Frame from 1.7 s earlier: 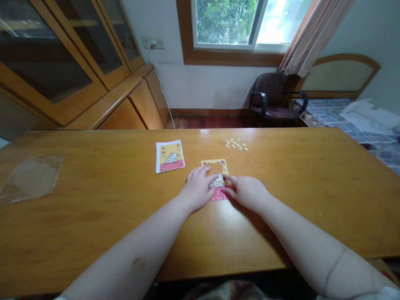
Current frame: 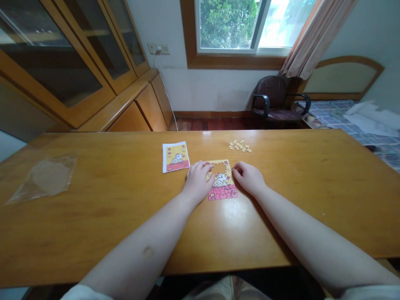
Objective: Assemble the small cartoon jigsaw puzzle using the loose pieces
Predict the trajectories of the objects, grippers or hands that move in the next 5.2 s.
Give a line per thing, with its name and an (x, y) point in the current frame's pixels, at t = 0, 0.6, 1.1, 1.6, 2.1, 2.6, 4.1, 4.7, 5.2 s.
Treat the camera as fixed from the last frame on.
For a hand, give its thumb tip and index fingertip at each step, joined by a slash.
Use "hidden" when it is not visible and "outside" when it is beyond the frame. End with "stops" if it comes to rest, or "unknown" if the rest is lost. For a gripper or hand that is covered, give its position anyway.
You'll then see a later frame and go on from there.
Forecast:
partly assembled cartoon jigsaw puzzle: (221, 179) (221, 178) (217, 171) stops
left hand: (213, 175)/(214, 167) (229, 203)/(226, 174) (225, 189)/(223, 170) (242, 202)/(236, 180) (237, 201)/(229, 179) unknown
right hand: (235, 169)/(235, 171) (249, 146)/(249, 148) (249, 140)/(250, 143) (247, 140)/(247, 144) (244, 142)/(244, 145) (235, 148)/(233, 146) (233, 151)/(232, 152) (230, 154)/(232, 153) (229, 155)/(229, 155)

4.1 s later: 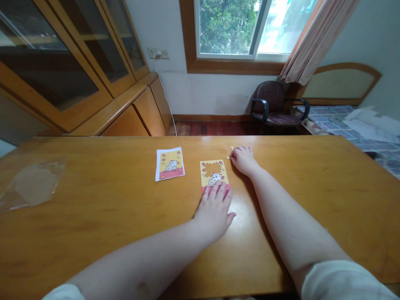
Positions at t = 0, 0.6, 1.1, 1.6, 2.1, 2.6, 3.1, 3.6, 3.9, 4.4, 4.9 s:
small yellow jigsaw piece: (228, 157) (227, 159) (225, 160) (212, 173) stops
right hand: (231, 157)/(230, 158) (228, 160)/(230, 159) (227, 161)/(227, 161) (215, 173)/(214, 173) (210, 173)/(209, 174) (210, 173)/(209, 174) (210, 173)/(209, 174) (215, 174)/(209, 177) (216, 174)/(209, 176) (216, 174)/(209, 177) (233, 155)/(230, 155)

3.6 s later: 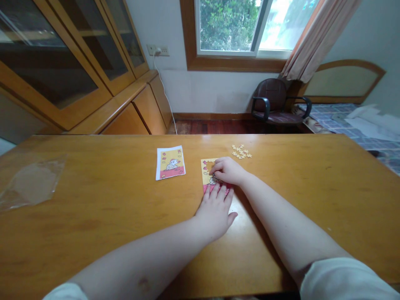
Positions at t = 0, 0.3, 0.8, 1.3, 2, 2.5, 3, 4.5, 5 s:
small yellow jigsaw piece: hidden hidden (234, 154) (234, 154) (231, 156) (227, 158) (224, 159) (220, 165) (219, 166)
right hand: (217, 173)/(210, 175) (217, 173)/(210, 175) (217, 173)/(210, 176) (234, 154)/(231, 153) (232, 159)/(231, 160) (228, 162)/(226, 158) (225, 160)/(225, 160) (222, 164)/(218, 165) (220, 167)/(220, 165)

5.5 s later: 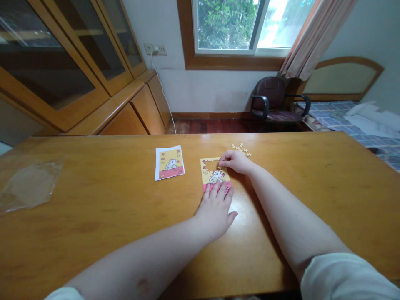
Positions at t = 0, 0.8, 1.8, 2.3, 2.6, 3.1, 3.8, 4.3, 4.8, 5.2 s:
small yellow jigsaw piece: hidden hidden hidden hidden hidden (241, 151) (236, 152) (233, 154) (232, 151) (220, 161)
right hand: (219, 165)/(220, 166) (218, 167)/(218, 165) (217, 168)/(218, 164) (218, 166)/(219, 163) (234, 148)/(234, 146) (242, 149)/(243, 149) (239, 153)/(238, 153) (236, 155)/(236, 155) (234, 153)/(233, 151) (222, 159)/(221, 160)

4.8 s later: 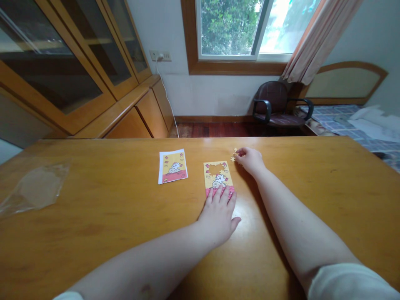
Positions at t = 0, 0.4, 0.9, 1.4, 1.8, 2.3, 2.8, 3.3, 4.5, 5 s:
small yellow jigsaw piece: (235, 155) (223, 165) (224, 164) (223, 164) (224, 163) (221, 166) (217, 170) stops
right hand: (237, 157)/(236, 155) (225, 163)/(224, 164) (226, 161)/(225, 162) (225, 162)/(225, 163) (227, 160)/(228, 161) (223, 164)/(223, 165) (220, 170)/(218, 170) (220, 171)/(217, 172) (219, 170)/(220, 172) (219, 167)/(221, 173)

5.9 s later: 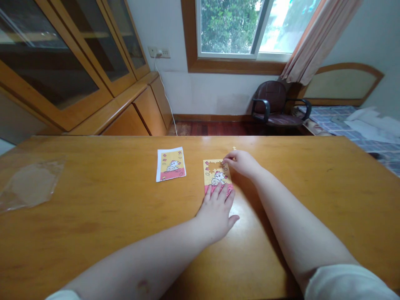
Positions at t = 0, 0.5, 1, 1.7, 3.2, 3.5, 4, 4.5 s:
small yellow jigsaw piece: hidden (244, 163) (243, 163) (241, 164) (237, 168) (237, 168) (235, 169) (234, 169)
right hand: (226, 160)/(225, 162) (249, 163)/(246, 162) (246, 167)/(242, 165) (243, 170)/(243, 168) (240, 176)/(239, 173) (240, 175)/(238, 171) (240, 177)/(237, 175) (237, 174)/(235, 172)

